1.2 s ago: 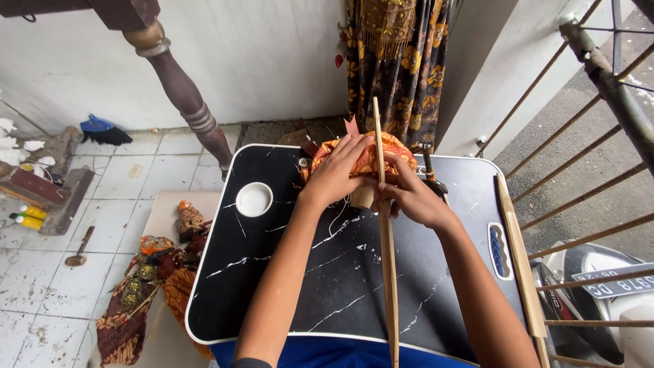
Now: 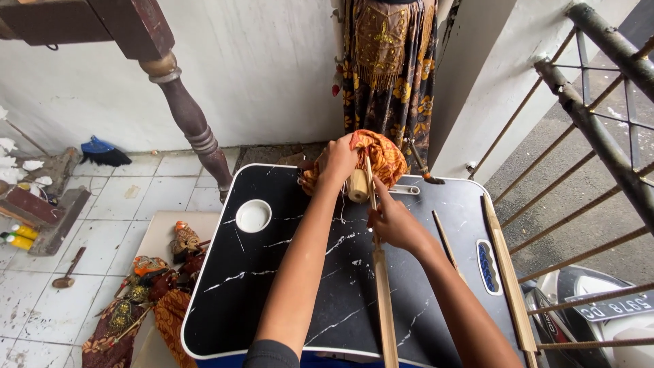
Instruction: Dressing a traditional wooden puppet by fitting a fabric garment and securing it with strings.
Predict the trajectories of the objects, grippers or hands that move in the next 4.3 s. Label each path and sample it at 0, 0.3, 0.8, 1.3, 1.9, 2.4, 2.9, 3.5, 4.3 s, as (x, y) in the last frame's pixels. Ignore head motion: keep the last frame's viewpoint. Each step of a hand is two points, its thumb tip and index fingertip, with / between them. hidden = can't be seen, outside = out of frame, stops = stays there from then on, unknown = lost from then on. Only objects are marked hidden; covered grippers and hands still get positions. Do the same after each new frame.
wooden puppet with orange batik garment: (363, 164) (362, 162) (361, 159) (359, 159) (363, 166) (366, 168) (370, 170) (364, 175) (365, 199)
long tapered wooden rod: (382, 286) (380, 289) (391, 306) (391, 305) (357, 293) (361, 281) (360, 263) stops
left hand: (358, 145)/(361, 137) (353, 143)/(354, 143) (352, 141)/(351, 143) (347, 142)/(350, 143) (354, 153)/(355, 140) (351, 157)/(355, 142) (353, 167)/(363, 153) (369, 192)/(361, 166) (374, 183)/(359, 191)
right hand: (372, 214)/(371, 178) (366, 206)/(367, 169) (368, 230)/(363, 193) (366, 215)/(361, 206) (358, 214)/(371, 196) (357, 228)/(370, 208) (367, 232)/(370, 217) (390, 163)/(383, 165) (378, 197)/(386, 175)

